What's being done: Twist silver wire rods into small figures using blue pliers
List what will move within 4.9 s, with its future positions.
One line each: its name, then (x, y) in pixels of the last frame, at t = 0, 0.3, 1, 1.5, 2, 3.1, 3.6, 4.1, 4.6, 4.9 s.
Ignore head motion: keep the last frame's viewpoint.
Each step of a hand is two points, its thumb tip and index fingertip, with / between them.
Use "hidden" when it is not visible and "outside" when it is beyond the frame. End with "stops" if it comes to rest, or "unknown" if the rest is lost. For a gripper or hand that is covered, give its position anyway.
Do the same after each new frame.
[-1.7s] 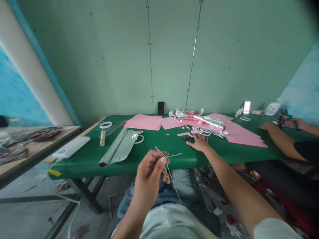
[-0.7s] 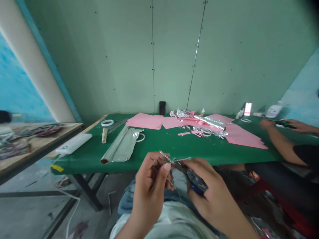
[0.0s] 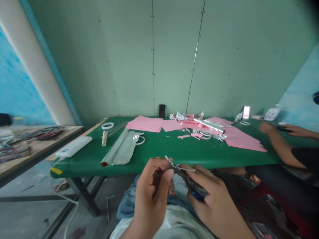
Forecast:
blue-handled pliers: (193, 185) (194, 183) (208, 158) (216, 161) (218, 165) (219, 165) (223, 168) (216, 168) (218, 174) (213, 171)
twisted silver wire figure: (175, 167) (177, 166) (168, 132) (184, 152) (186, 159) (187, 160) (191, 161) (187, 159) (189, 163) (186, 161)
left hand: (170, 169)/(171, 169) (173, 166)/(168, 157) (167, 135)/(168, 136) (179, 153)/(187, 152) (181, 159)/(188, 160) (179, 163)/(186, 166) (180, 167)/(189, 169) (180, 165)/(186, 165) (180, 166)/(188, 168) (179, 166)/(183, 167)
right hand: (192, 190)/(175, 166) (193, 186)/(177, 165) (208, 162)/(195, 142) (219, 158)/(196, 140) (223, 163)/(198, 146) (228, 159)/(202, 146) (228, 166)/(204, 149) (227, 162)/(201, 148) (232, 168)/(203, 151) (227, 167)/(199, 147)

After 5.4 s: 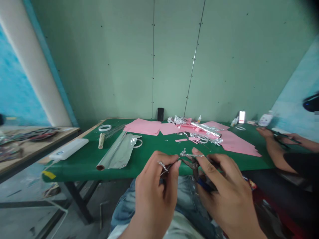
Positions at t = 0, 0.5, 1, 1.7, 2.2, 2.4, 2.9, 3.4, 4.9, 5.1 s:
blue-handled pliers: (200, 175) (195, 174) (194, 175) (211, 178) (214, 179) (210, 179) (197, 180) (188, 176) (185, 148) (185, 148)
twisted silver wire figure: (180, 157) (179, 157) (178, 156) (185, 168) (186, 171) (184, 167) (180, 163) (176, 159) stops
left hand: (176, 165)/(180, 163) (175, 165)/(179, 165) (174, 164)/(178, 165) (176, 174)/(183, 173) (176, 177)/(183, 178) (175, 178)/(184, 175) (173, 177)/(180, 171) (169, 171)/(174, 163) (176, 162)/(176, 167) (175, 160)/(176, 163)
right hand: (201, 175)/(194, 150) (199, 175)/(193, 151) (198, 176)/(187, 152) (216, 171)/(195, 157) (219, 172)/(199, 160) (222, 171)/(199, 158) (202, 179)/(191, 157) (191, 176)/(184, 156) (179, 158)/(182, 170) (184, 156)/(180, 167)

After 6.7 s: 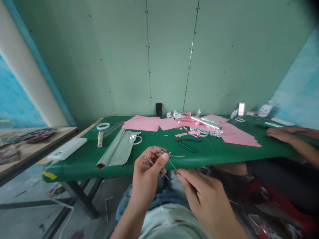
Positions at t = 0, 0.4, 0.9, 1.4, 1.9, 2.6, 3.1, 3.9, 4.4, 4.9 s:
twisted silver wire figure: (168, 157) (168, 160) (173, 167) (173, 165) (170, 158) (174, 158) (171, 160) (172, 162) (173, 157) (176, 160)
left hand: (167, 153)/(164, 156) (170, 154)/(165, 159) (177, 166)/(170, 171) (174, 161)/(168, 162) (169, 153)/(162, 158) (172, 153)/(173, 159) (169, 154)/(169, 161) (179, 160)/(177, 170) (177, 158)/(175, 167) (180, 160)/(176, 173)
right hand: (183, 177)/(175, 178) (187, 161)/(182, 161) (180, 155)/(180, 160) (178, 156)/(176, 162) (175, 169)/(170, 177) (182, 172)/(177, 177) (184, 168)/(179, 165) (183, 162)/(169, 157) (178, 160)/(171, 152) (180, 166)/(177, 155)

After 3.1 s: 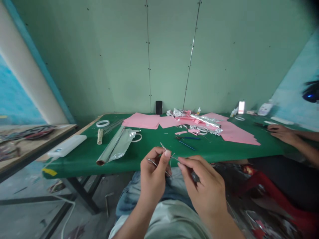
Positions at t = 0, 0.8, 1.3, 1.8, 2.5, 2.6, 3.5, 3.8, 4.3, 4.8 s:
left hand: (168, 151)/(168, 157) (179, 156)/(177, 167) (177, 155)/(175, 163) (180, 157)/(175, 170) (176, 154)/(173, 165) (175, 155)/(174, 166) (178, 157)/(175, 168) (175, 153)/(173, 162) (173, 151)/(173, 150) (169, 150)/(173, 152)
right hand: (184, 165)/(178, 162) (183, 159)/(168, 154) (178, 157)/(171, 149) (179, 162)/(176, 152) (180, 156)/(180, 164) (179, 156)/(180, 164) (184, 148)/(180, 149) (187, 146)/(181, 143) (183, 154)/(184, 159) (184, 153)/(181, 153)

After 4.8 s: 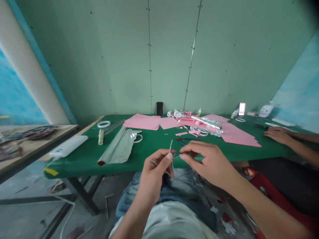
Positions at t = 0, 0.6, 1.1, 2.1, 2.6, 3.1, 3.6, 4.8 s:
twisted silver wire figure: (172, 156) (177, 155) (181, 165) (176, 145) (177, 141) (178, 143) (176, 149) (177, 150)
left hand: (170, 151)/(174, 153) (175, 152)/(172, 157) (179, 160)/(176, 173) (171, 142)/(171, 148) (169, 141)/(170, 145) (168, 139)/(168, 148) (168, 147)/(169, 152) (165, 149)/(168, 154)
right hand: (184, 154)/(181, 154) (179, 156)/(176, 157) (183, 168)/(182, 172) (185, 152)/(180, 146) (178, 143)/(174, 144) (180, 144)/(178, 146) (181, 147)/(176, 145) (171, 157)/(167, 160)

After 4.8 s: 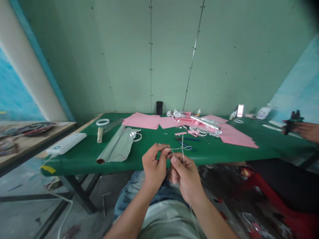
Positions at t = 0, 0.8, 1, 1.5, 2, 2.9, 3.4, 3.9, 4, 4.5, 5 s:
twisted silver wire figure: (178, 149) (183, 169) (186, 172) (165, 141) (171, 144) (183, 157) (167, 148) (163, 136) (163, 135) (172, 141) (176, 151)
left hand: (166, 148)/(169, 153) (177, 153)/(172, 164) (179, 158)/(175, 167) (157, 137)/(158, 147) (161, 140)/(161, 150) (169, 150)/(171, 157) (166, 152)/(167, 155) (156, 141)/(159, 155) (154, 138)/(159, 155) (164, 140)/(164, 161) (170, 155)/(167, 169)
right hand: (172, 156)/(167, 159) (178, 159)/(179, 160) (185, 160)/(182, 159) (169, 147)/(170, 151) (173, 165)/(167, 157) (176, 138)/(179, 142) (176, 134)/(180, 139) (183, 145)/(178, 151) (183, 148)/(177, 151) (174, 149)/(170, 154) (177, 138)/(180, 141)

